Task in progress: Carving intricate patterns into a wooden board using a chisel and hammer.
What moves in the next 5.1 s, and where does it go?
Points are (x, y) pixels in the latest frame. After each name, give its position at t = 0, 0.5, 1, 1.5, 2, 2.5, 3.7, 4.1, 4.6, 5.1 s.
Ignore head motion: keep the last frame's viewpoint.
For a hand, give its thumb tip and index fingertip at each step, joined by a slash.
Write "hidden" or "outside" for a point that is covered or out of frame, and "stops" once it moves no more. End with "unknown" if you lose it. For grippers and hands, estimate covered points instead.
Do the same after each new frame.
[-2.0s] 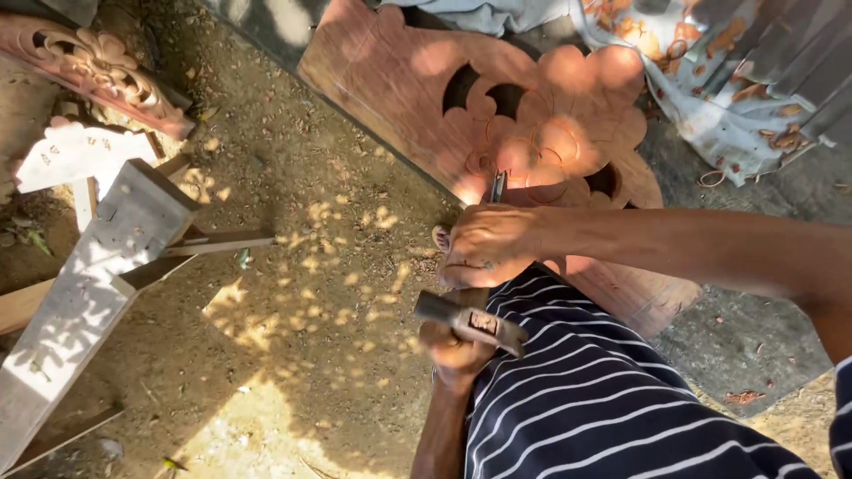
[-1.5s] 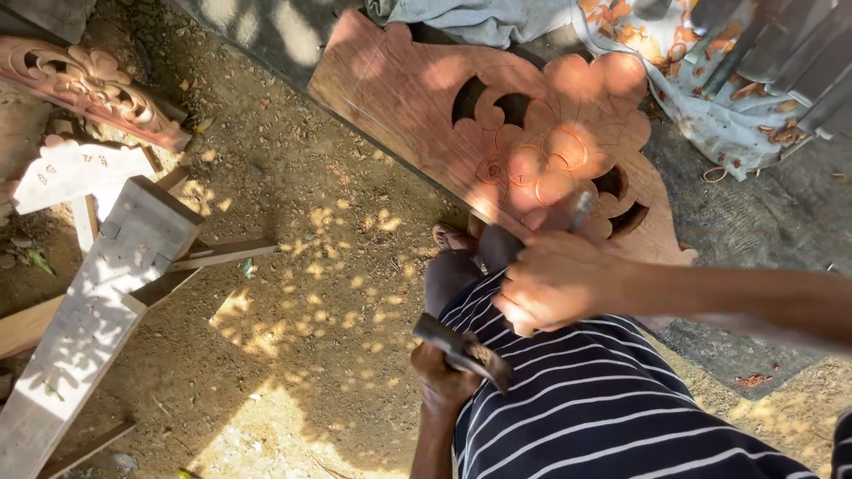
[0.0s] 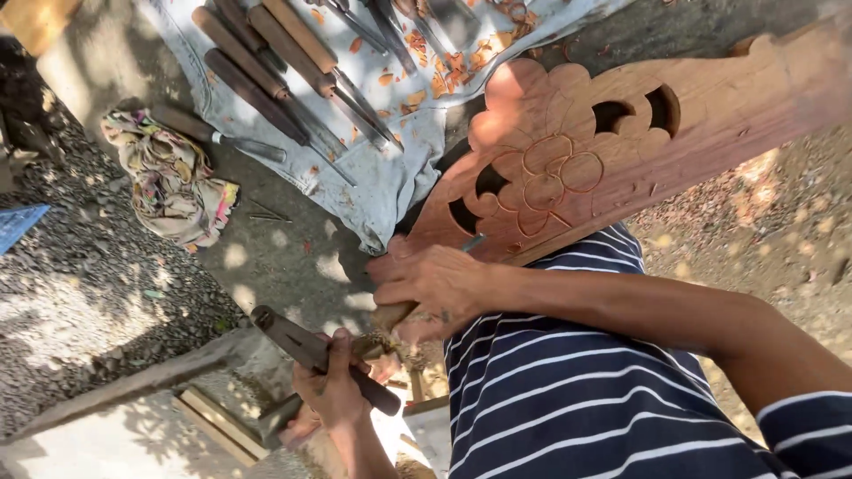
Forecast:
claw hammer with dark wooden handle: (317, 354) (330, 337) (313, 349) (378, 307) (312, 313) (366, 271) (263, 212) (338, 176) (376, 159) (474, 180)
carving chisel with round wooden handle: (423, 286) (433, 261) (429, 256) (427, 256) (424, 238) (422, 235) (425, 203) (433, 201) (461, 192) hidden
left hand: (344, 332)/(335, 340) (363, 317)/(354, 323) (362, 325)/(342, 326) (387, 322)/(368, 304) (375, 303)/(365, 299) (373, 299)/(355, 272) (326, 236)/(277, 171) (359, 241)/(322, 153) (380, 231)/(383, 158) (443, 220)/(459, 128)
right hand: (410, 340)/(389, 304) (409, 297)/(384, 267) (407, 290)/(382, 264) (401, 285)/(383, 253) (398, 265)/(388, 237) (424, 267)/(396, 255) (399, 228)/(408, 218) (407, 219)/(411, 209) (424, 201)/(429, 192) (453, 174)/(466, 186)

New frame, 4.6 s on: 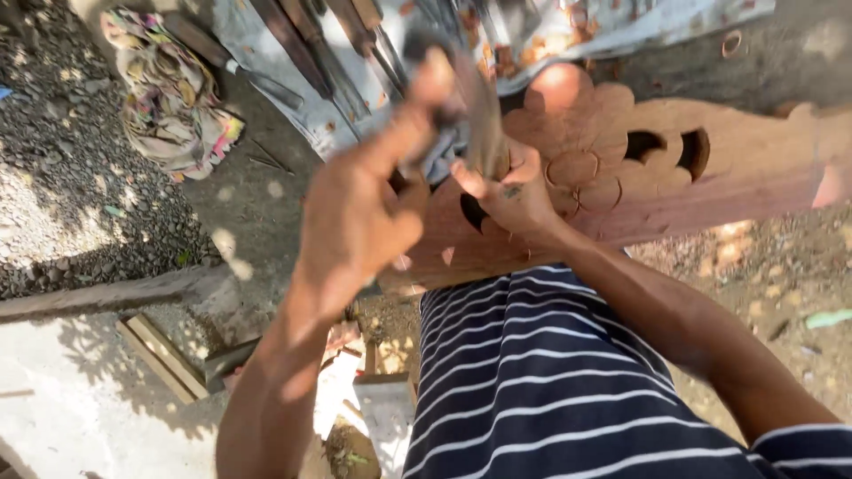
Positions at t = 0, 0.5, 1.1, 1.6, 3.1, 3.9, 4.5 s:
claw hammer with dark wooden handle: (433, 113) (531, 153) (547, 147) (393, 302) (358, 429) (320, 419) (332, 399)
carving chisel with round wooden handle: (495, 170) hidden hidden (584, 206) (388, 280) (371, 267) (372, 260)
left hand: (416, 193)/(446, 111) (484, 192)/(534, 93) (501, 188)/(556, 89) (416, 319)/(378, 259) (401, 409)/(376, 408) (358, 367)/(350, 371) (376, 350)/(371, 346)
right hand: (456, 173)/(462, 165) (485, 153)/(496, 167) (509, 168)/(521, 160) (572, 204)/(569, 181) (357, 308)/(396, 301) (336, 286)/(372, 287) (339, 276)/(362, 278)

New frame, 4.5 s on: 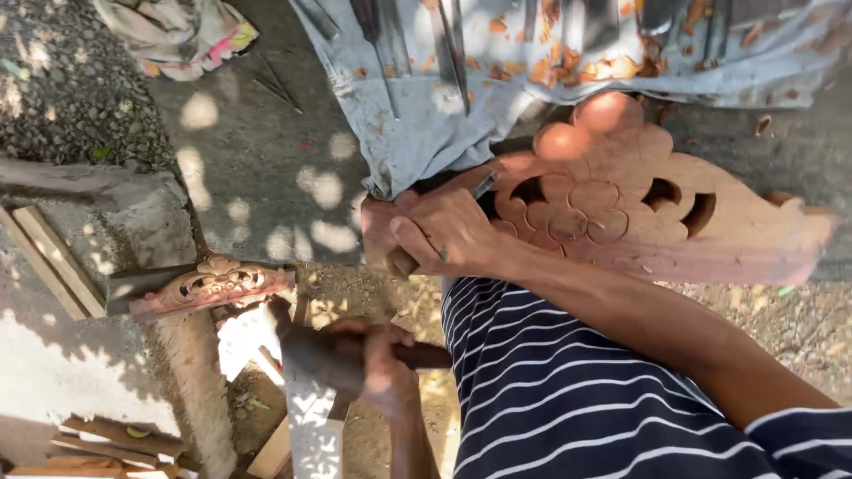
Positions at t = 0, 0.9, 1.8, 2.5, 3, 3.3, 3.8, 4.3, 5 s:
claw hammer with dark wooden handle: (339, 357) (370, 280) (389, 259) (415, 261) (415, 273) (440, 268) (402, 284) (438, 270) (414, 331)
carving chisel with round wooden handle: (439, 229) (435, 200) (535, 232) (542, 215) (549, 207) (536, 213) (533, 214) (525, 219) (522, 227)
left hand: (397, 317)/(389, 311) (409, 270)/(403, 267) (425, 259)/(407, 245) (454, 263)/(435, 252) (453, 275)/(431, 263) (464, 275)/(451, 262) (449, 282)/(434, 273) (460, 288)/(441, 274) (462, 309)/(450, 303)
right hand: (400, 237)/(421, 244) (397, 198)/(409, 210) (488, 265)/(489, 220) (501, 240)/(495, 202) (509, 228)/(492, 192) (503, 231)/(490, 208) (494, 226)/(489, 221) (481, 216)/(486, 227) (482, 241)/(502, 251)

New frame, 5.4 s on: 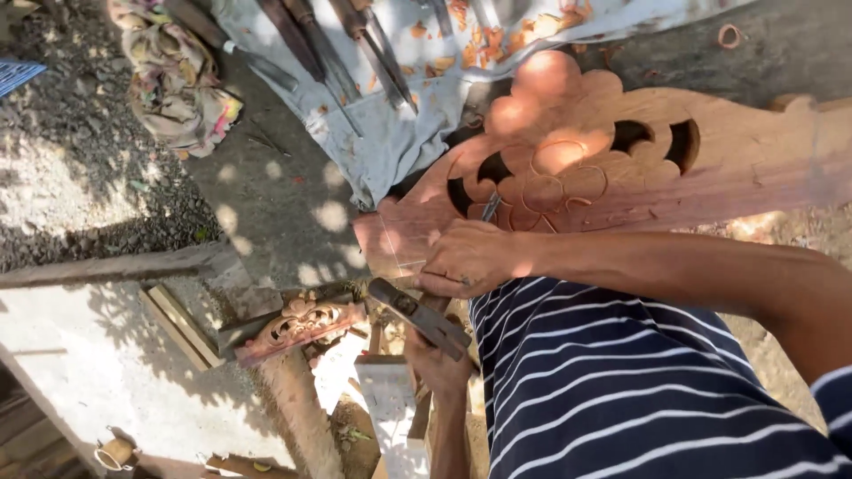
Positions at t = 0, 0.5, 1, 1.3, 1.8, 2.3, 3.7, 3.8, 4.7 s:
claw hammer with dark wooden handle: (423, 322) (433, 329) (421, 341) (367, 309) (411, 243) (417, 219) (437, 53) (480, 42) (626, 41)
carving chisel with round wooden handle: (459, 259) (466, 260) (478, 283) (498, 315) (578, 284) (562, 290) (585, 64) (581, 67) (554, 99)
left hand: (448, 328)/(444, 332) (451, 323)/(446, 316) (446, 341)/(437, 336) (388, 317)/(378, 313) (416, 263)/(393, 265) (427, 245)/(404, 249) (420, 116)/outside (450, 116)/outside (541, 53)/(652, 2)
right hand: (419, 282)/(454, 280) (425, 286)/(460, 282) (440, 325)/(477, 317) (446, 365)/(470, 320) (510, 296)/(538, 241) (507, 298)/(525, 234) outside/(583, 22) (580, 1)/(582, 21) (566, 45)/(565, 64)

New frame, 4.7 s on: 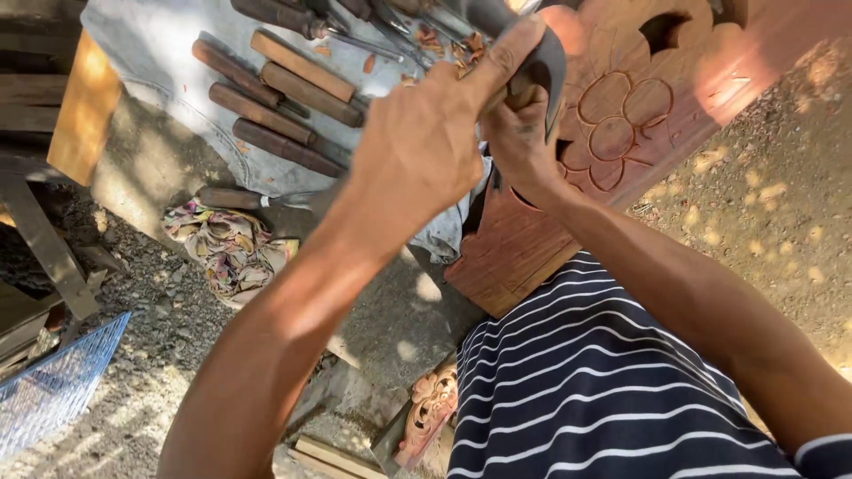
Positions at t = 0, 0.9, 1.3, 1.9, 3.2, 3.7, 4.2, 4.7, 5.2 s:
claw hammer with dark wooden handle: (519, 67) (400, 46) (505, 64) (497, 56) (320, 42) (424, 141) (250, 134) (421, 182) (270, 190)
carving chisel with round wooden handle: (509, 122) (497, 102) (498, 111) (493, 112) (467, 116) (471, 152) (449, 149) (467, 170) (447, 167)
left hand: (465, 119)/(515, 32) (394, 59)/(401, 46) (431, 113)/(487, 31) (437, 91)/(451, 24) (336, 77)/outside (387, 174)/(379, 82) (331, 162)/(289, 85) (401, 224)/(383, 141) (330, 204)/(281, 160)
right hand: (486, 82)/(497, 94) (458, 67)/(469, 85) (456, 87)/(459, 85) (456, 91)/(466, 76) (426, 117)/(437, 109) (421, 158)/(422, 134) (416, 162)/(427, 153) (415, 185)/(422, 170) (418, 191)/(423, 180)

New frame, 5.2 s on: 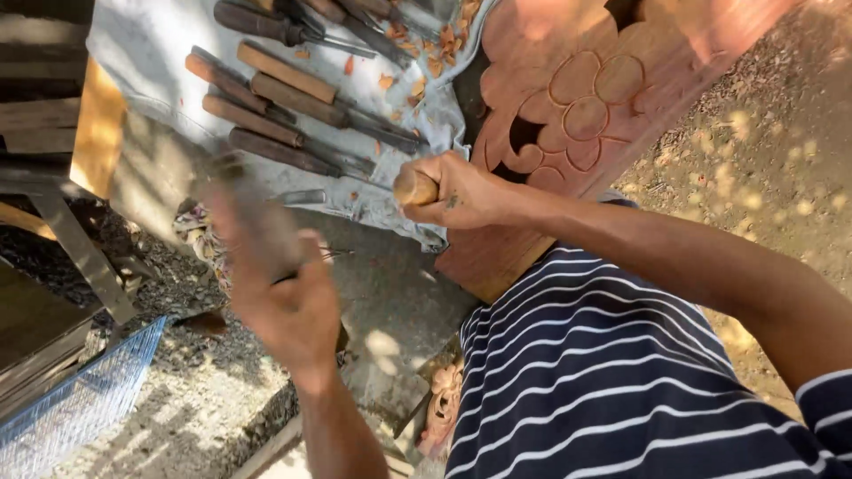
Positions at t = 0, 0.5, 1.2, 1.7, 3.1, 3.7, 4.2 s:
claw hammer with dark wooden handle: (264, 233) (400, 227) (395, 251) (394, 265) (408, 319) (355, 373) (438, 324)
carving chisel with round wooden handle: (433, 190) (440, 206) (457, 219) (466, 221) (472, 235) (475, 246) (483, 250)
left hand: (320, 240)/(272, 204) (367, 264)/(345, 249) (416, 275)/(361, 230) (415, 290)/(366, 241) (416, 318)/(385, 305) (420, 337)/(394, 335) (469, 335)/(416, 319)
right hand: (406, 216)/(411, 205) (422, 233)/(421, 220) (426, 251)/(413, 201) (428, 240)/(425, 202) (445, 263)/(435, 236) (449, 277)/(442, 255) (454, 292)/(444, 269)

